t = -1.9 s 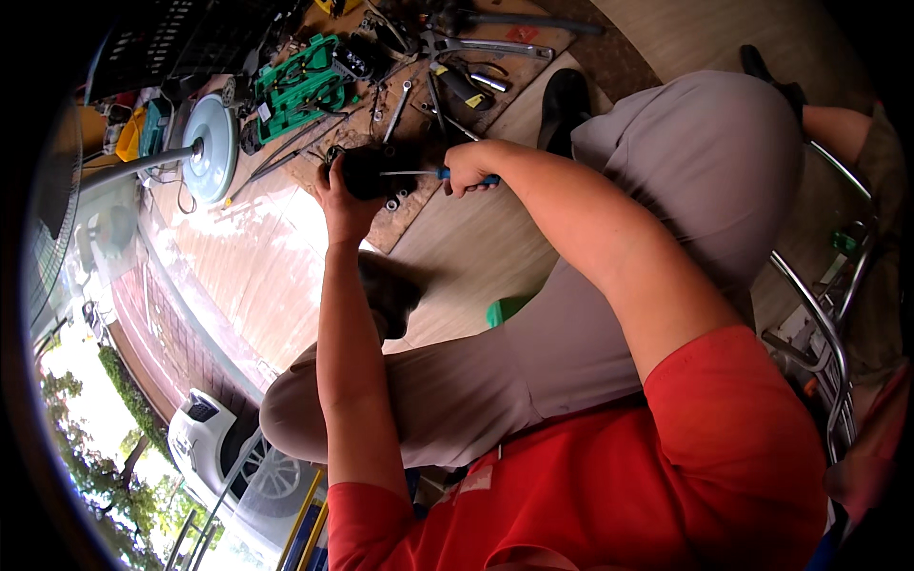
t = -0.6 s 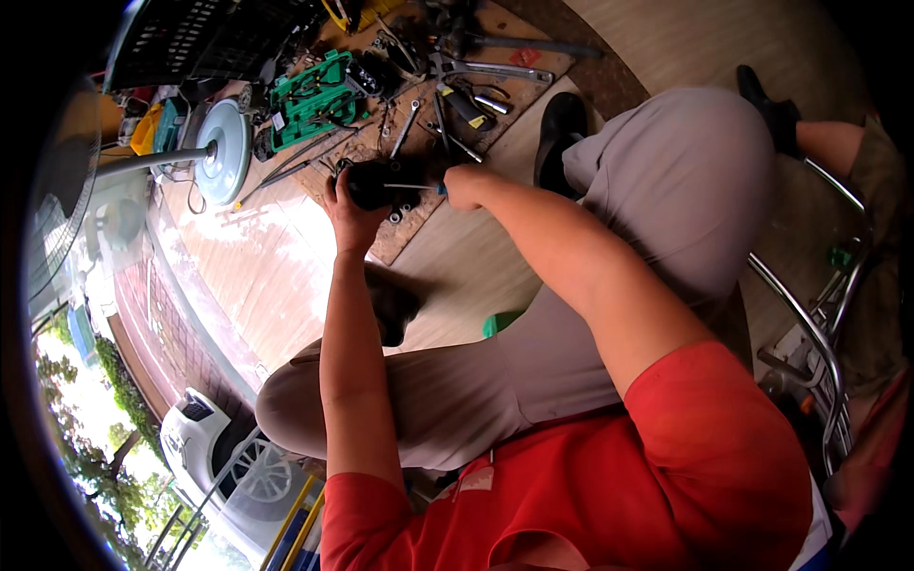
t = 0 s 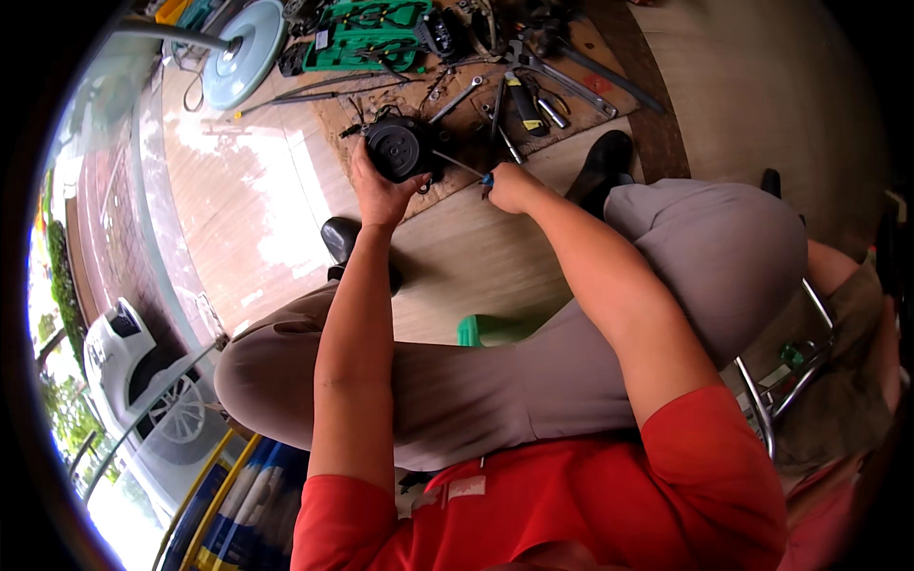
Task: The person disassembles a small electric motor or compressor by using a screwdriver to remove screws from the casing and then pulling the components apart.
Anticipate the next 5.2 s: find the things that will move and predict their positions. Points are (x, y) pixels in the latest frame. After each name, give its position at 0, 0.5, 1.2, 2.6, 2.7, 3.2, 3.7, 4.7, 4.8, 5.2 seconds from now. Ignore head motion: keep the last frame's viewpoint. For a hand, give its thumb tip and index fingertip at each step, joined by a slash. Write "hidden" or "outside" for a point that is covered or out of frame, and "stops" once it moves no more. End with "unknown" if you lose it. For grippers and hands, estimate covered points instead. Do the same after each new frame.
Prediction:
blue-handled screwdriver: (480, 176) (489, 170) (494, 161) (501, 162) (501, 163) (505, 160) (501, 160) (490, 166) (487, 170) (508, 135)
right hand: (490, 192)/(493, 193) (496, 186)/(496, 184) (504, 185)/(496, 186) (506, 175)/(501, 177) (505, 175)/(500, 177) (515, 181)/(511, 178) (507, 179)/(503, 179) (503, 195)/(501, 179) (502, 201)/(500, 187) (514, 163)/(519, 152)

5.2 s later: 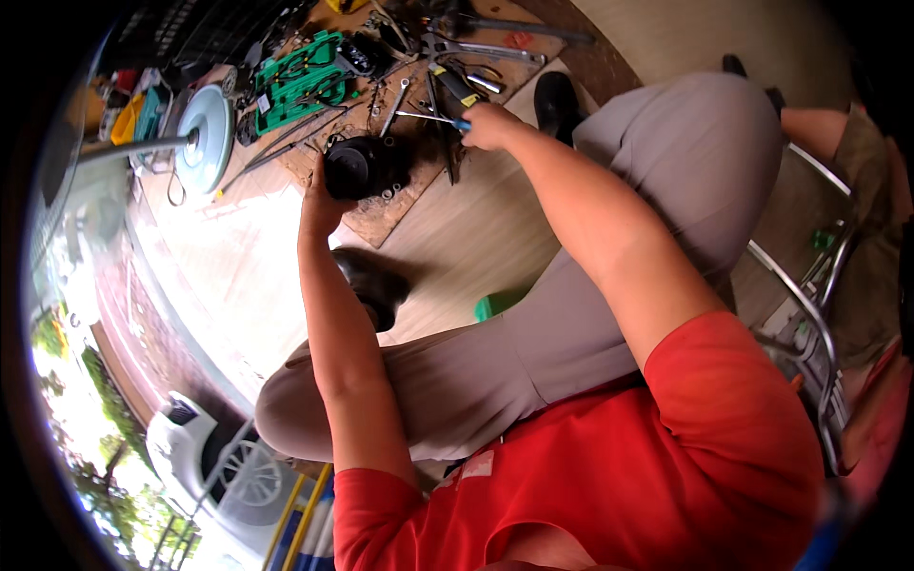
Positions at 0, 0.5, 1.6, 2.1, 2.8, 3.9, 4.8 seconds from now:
blue-handled screwdriver: (453, 121) (431, 142) (431, 141) (433, 141) (451, 150) hidden hidden
left hand: (362, 201)/(324, 153) (381, 177)/(323, 153) (382, 182)/(331, 150) (378, 185)/(324, 166) (387, 174)/(333, 168) (391, 180)/(333, 165) (394, 172)/(335, 155)
right hand: (468, 144)/(470, 133) (446, 165)/(435, 147) (445, 163)/(441, 154) (447, 162)/(448, 150) (468, 168)/(474, 155) (432, 153)/(437, 129) (367, 152)/(365, 129)

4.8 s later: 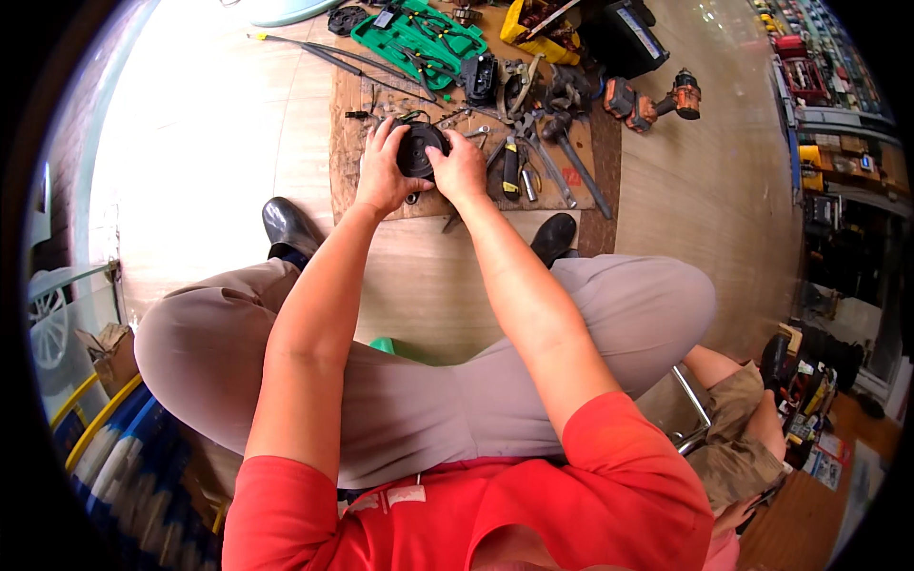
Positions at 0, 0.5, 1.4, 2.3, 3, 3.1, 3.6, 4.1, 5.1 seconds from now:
left hand: (427, 184)/(405, 124) (427, 183)/(401, 127) (424, 183)/(393, 126) (428, 185)/(383, 144) (434, 183)/(390, 144) stops
right hand: (428, 149)/(442, 132) (424, 145)/(444, 141) (419, 146)/(439, 140) (413, 189)/(422, 121) (422, 190)/(414, 122) (423, 189)/(415, 123) (419, 182)/(417, 130) stops

